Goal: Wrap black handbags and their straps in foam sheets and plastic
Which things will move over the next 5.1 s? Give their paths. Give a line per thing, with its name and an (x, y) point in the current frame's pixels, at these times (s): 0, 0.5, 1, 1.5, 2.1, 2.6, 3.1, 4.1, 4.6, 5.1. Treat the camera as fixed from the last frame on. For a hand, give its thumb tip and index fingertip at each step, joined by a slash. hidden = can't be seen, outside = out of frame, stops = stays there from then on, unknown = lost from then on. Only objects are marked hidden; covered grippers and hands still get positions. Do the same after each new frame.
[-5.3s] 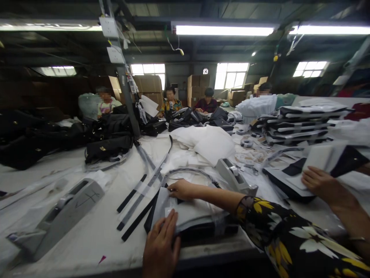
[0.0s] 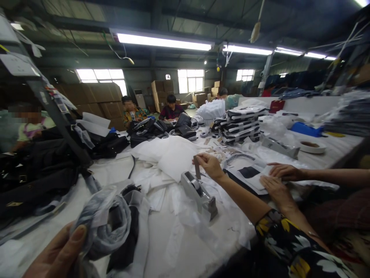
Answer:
coiled strap in plastic wrap: hidden (97, 223) (96, 224) (88, 214) (94, 240) (88, 240) (92, 240) (93, 228) (92, 231) (99, 229)
piece of clear tape: (197, 168) (160, 231) (163, 231) (161, 218) (113, 236) (97, 231) (99, 221) (88, 234) (77, 242) (89, 240)
right hand: (196, 157)/(193, 158) (158, 232)/(159, 228) (174, 223)/(173, 225) (169, 216)/(171, 218) (121, 234)/(123, 236) (98, 222)/(99, 238) (97, 227)/(104, 236) (94, 234)/(87, 230) (96, 235)/(98, 248) (88, 248)/(93, 249)

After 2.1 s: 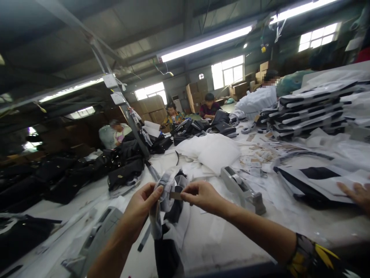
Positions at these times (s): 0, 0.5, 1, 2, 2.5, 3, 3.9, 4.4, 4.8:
black handbag wrapped in white foam: (172, 224) (170, 231) (163, 234) (171, 227) (164, 237) (169, 235) (172, 230) (175, 218) (174, 219)
piece of clear tape: (176, 196) (170, 187) (169, 183) (166, 188) (162, 190) (167, 190) (168, 189) hidden hidden
left hand: (164, 185)/(166, 186) (169, 188)/(167, 185) (167, 188)/(151, 179) (168, 191)/(165, 181) (166, 191)/(167, 193) (164, 193)/(165, 188) (169, 195)/(166, 185) (169, 193)/(162, 186) (168, 193)/(162, 187)
right hand: (180, 196)/(181, 198) (170, 182)/(171, 192) (169, 186)/(171, 194) (170, 186)/(164, 186) (170, 188)/(170, 197) (168, 192)/(169, 196) (173, 189)/(168, 194) (236, 178)/(237, 179) (251, 179)/(248, 186)

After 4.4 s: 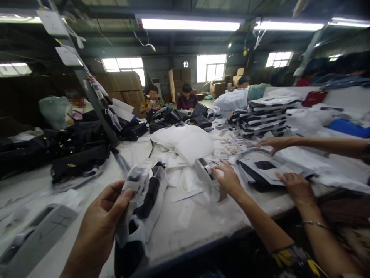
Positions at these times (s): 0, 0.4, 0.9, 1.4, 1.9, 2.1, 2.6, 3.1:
black handbag wrapped in white foam: (142, 216) (143, 218) (142, 217) (149, 229) (149, 227) (147, 223) (151, 218) (146, 227)
coiled strap in plastic wrap: (135, 185) (134, 184) (138, 183) (144, 185) (150, 181) (146, 182) (155, 181) (151, 181)
piece of clear tape: hidden (218, 170) (223, 196) (144, 190) (147, 189) (144, 187) (151, 188) hidden
left hand: (136, 188)/(129, 180) (135, 188)/(129, 181) (135, 190)/(129, 181) (146, 191)/(142, 184) (146, 195)/(142, 185) (140, 192)/(140, 182) (153, 192)/(144, 185) (107, 213)/(114, 200)
right hand: (208, 170)/(209, 171) (221, 170)/(218, 176) (223, 192)/(223, 194) (148, 192)/(151, 200) (145, 190)/(159, 202) (148, 190)/(159, 203) (154, 186)/(168, 161) (153, 180)/(164, 159)

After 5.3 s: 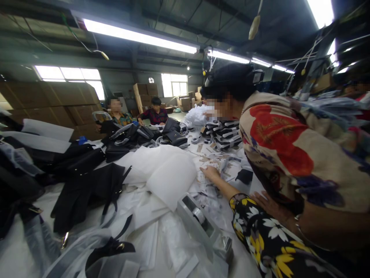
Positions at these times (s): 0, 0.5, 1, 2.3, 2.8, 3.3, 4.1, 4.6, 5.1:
black handbag wrapped in white foam: (104, 263) (104, 263) (104, 263) (104, 263) (104, 263) (104, 263) (104, 263) outside outside
paper hang tag with string: hidden (202, 154) (214, 234) outside outside hidden hidden hidden hidden
right hand: (202, 169)/(205, 168) (202, 153)/(202, 154) (209, 198)/(209, 206) unknown

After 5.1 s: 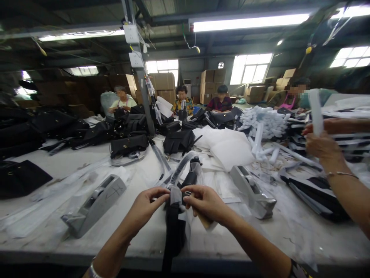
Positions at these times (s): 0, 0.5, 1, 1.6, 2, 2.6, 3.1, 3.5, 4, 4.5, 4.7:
black handbag wrapped in white foam: (180, 207) (182, 207) (185, 205) (186, 207) (185, 209) (185, 209) (185, 209) (189, 209) (189, 202) (186, 197) (190, 193)
paper hang tag with string: (206, 220) (207, 217) (205, 216) (202, 215) (194, 199) (180, 195) (177, 199) (170, 198) (186, 193) hidden hidden
left hand: (171, 195)/(173, 194) (179, 203)/(179, 211) (189, 202)/(189, 180) (168, 198)/(169, 188) (162, 199)/(163, 188) (176, 195)/(170, 180) (177, 199)/(179, 185) (170, 187)/(170, 171) (186, 182)/(197, 171) unknown
right hand: (182, 198)/(179, 194) (188, 198)/(182, 184) (187, 201)/(178, 180) (190, 209)/(185, 188) (200, 201)/(191, 195) (181, 197)/(179, 181) (182, 205)/(175, 185) (184, 204)/(176, 196) (181, 205)/(170, 201) (182, 197)/(170, 186) (182, 199)/(174, 190)

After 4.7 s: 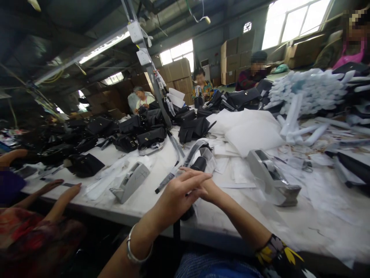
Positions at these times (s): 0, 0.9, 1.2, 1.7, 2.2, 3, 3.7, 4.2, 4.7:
black handbag wrapped in white foam: (194, 176) (187, 184) (187, 186) (186, 188) (184, 189) (182, 187) stops
left hand: (198, 185)/(206, 171) (176, 198)/(176, 192) (177, 200)/(176, 194) (178, 202)/(177, 197) (178, 199)/(175, 197) stops
right hand: (187, 181)/(179, 173) (185, 192)/(181, 184) (184, 195)/(180, 189) (184, 198)/(182, 194) (180, 195)/(180, 190) (182, 197)/(183, 190) stops

